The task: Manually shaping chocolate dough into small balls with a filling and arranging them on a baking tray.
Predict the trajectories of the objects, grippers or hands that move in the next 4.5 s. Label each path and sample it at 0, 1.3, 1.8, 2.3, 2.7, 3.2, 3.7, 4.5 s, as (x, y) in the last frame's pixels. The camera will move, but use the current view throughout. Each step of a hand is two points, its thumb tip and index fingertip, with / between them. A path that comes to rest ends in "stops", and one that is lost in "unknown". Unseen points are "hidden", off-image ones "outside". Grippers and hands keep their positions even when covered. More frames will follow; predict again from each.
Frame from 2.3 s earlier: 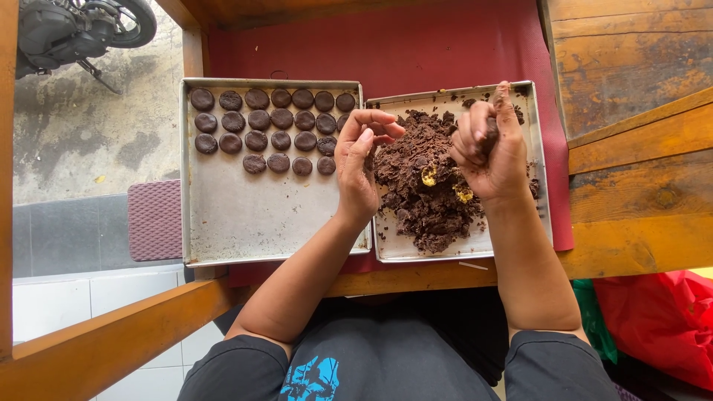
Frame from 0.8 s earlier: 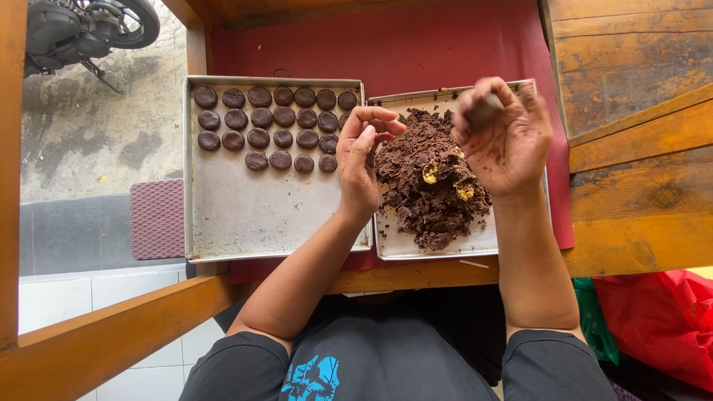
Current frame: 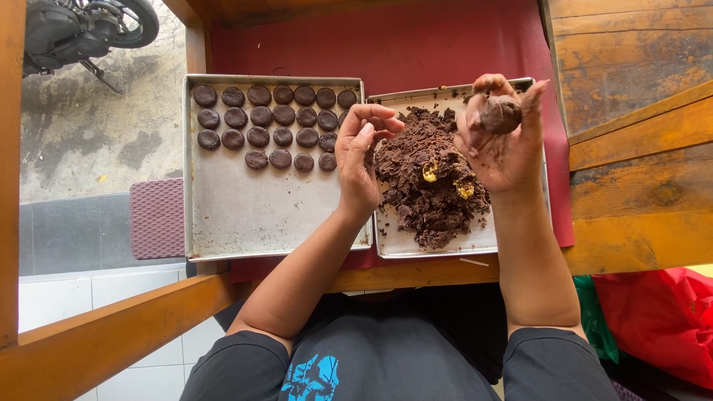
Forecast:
chocolate dough ball: (500, 115) hidden (419, 160) (427, 156) (434, 154) (444, 150) (447, 131) (450, 114)
left hand: (367, 127)/(389, 116) (345, 134)/(355, 120) (346, 134)/(357, 121) stops
right hand: (537, 89)/(483, 90) (408, 144)/(392, 154) (413, 155)/(409, 151) (405, 157)/(393, 155) (408, 169)/(395, 155) (425, 147)/(415, 147) (463, 121)/(441, 104) (470, 116)/(452, 101)

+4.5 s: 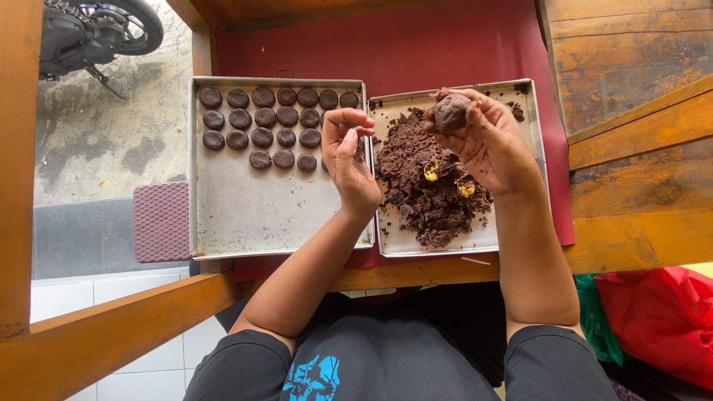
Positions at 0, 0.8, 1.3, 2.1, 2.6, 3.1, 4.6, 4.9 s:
chocolate dough ball: (451, 114) (415, 143) hidden hidden hidden hidden hidden hidden
left hand: (353, 132)/(364, 119) (382, 118)/(397, 104) (427, 132)/(420, 99) (415, 132)/(420, 128) (430, 135)/(428, 111) (410, 135)/(422, 125) (432, 136)/(426, 117) (432, 136)/(424, 126)
right hand: (471, 115)/(453, 102) (422, 146)/(418, 119) (439, 136)/(418, 118) (432, 119)/(438, 112) (425, 122)/(439, 108) (432, 118)/(444, 100) (486, 94)/(450, 78) (487, 95)/(458, 76)

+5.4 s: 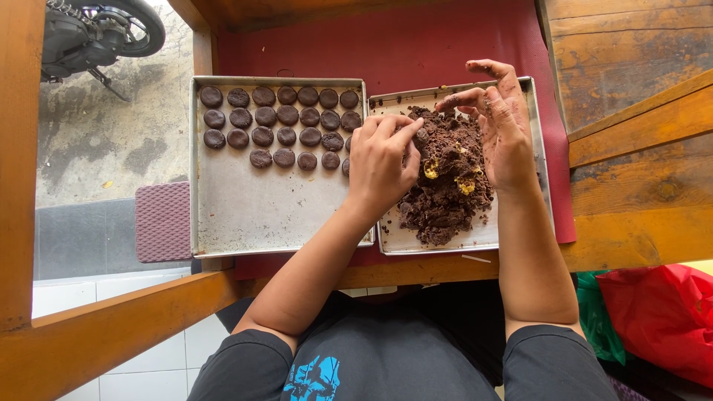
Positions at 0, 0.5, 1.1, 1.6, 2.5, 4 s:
chocolate dough ball: hidden hidden hidden (418, 133) (418, 119) (457, 109)
left hand: (412, 145)/(420, 120) (409, 150)/(421, 122) (400, 127)/(408, 99) (392, 121)/(396, 93) (416, 119)/(415, 100) (423, 135)/(426, 115)
right hand: (490, 89)/(472, 66) (502, 84)/(475, 66) (425, 117)/(427, 92) (405, 140)/(414, 98) (423, 125)/(424, 109) (473, 100)/(479, 85)

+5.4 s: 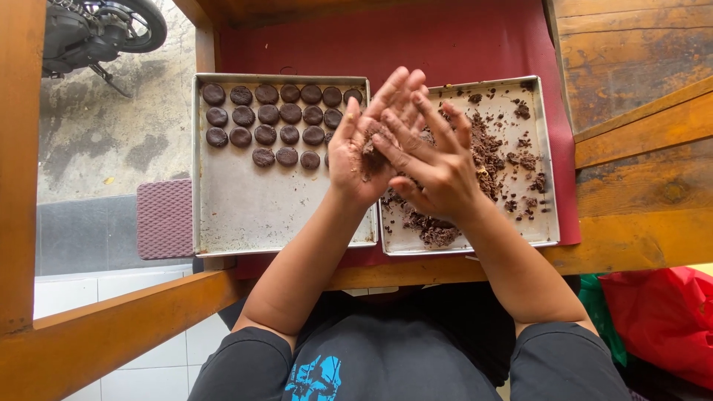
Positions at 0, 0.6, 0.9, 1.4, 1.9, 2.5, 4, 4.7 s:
chocolate dough ball: (375, 157) (377, 155) (379, 152) (381, 148) (383, 143) hidden hidden (395, 102)
left hand: (352, 97)/(403, 72) (356, 97)/(412, 77) (350, 97)/(407, 76) (354, 101)/(418, 86) (349, 94)/(412, 75) (323, 3)/outside (353, 27)/(454, 7) (347, 25)/(451, 1)
right hand: (390, 187)/(373, 144) (391, 198)/(377, 146) (380, 204)/(370, 157) (367, 234)/(355, 174) (395, 195)/(382, 145) (375, 237)/(356, 124) (413, 210)/(367, 147) (417, 157)/(386, 80)

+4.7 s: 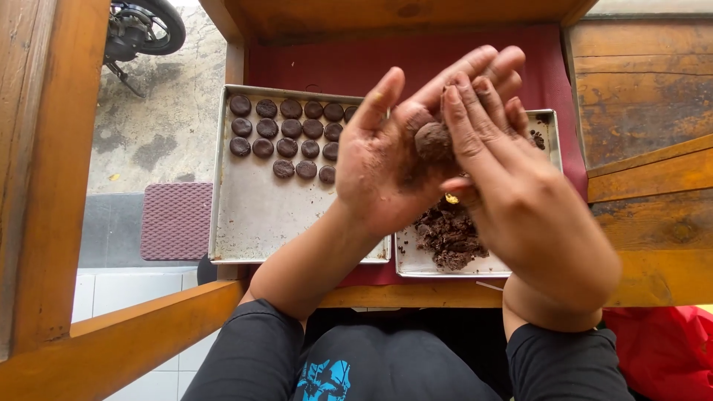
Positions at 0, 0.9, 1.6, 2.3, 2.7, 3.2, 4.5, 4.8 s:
chocolate dough ball: (433, 141) (427, 154) (428, 134) hidden hidden hidden (415, 164) (417, 165)
right hand: (450, 195)/(429, 122) (467, 206)/(423, 154) (446, 200)/(423, 135) (435, 197)/(418, 135) (432, 234)/(390, 179) (448, 209)/(422, 145) (475, 158)/(566, 61) (449, 165)/(557, 73)

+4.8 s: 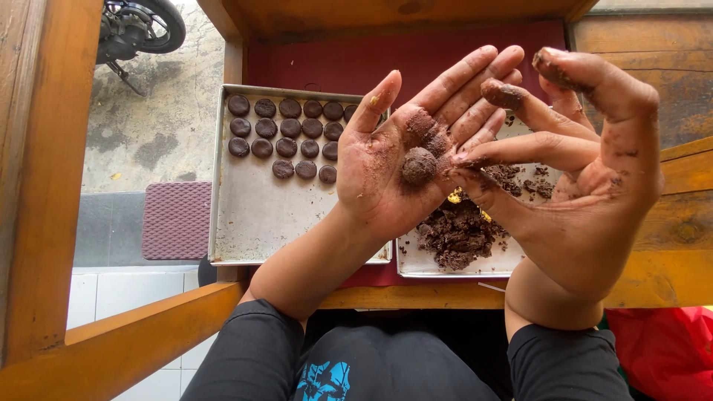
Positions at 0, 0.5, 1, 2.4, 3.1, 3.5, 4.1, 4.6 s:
chocolate dough ball: (419, 166) (426, 170) (422, 166) hidden hidden (395, 178) (404, 170) (410, 163)
left hand: (402, 72)/(491, 51) (424, 77)/(498, 54) (429, 75)/(504, 51) (402, 71)/(489, 51) (402, 70)/(499, 51) (398, 65)/(494, 48) (413, 74)/(505, 61) (395, 67)/(487, 48)
right hand: (452, 167)/(565, 72) (446, 172)/(534, 81) (484, 155)/(505, 111) (467, 201)/(396, 152) (406, 272)/(395, 188) (412, 326)/(378, 199) (417, 303)/(390, 181) (450, 287)/(423, 154)

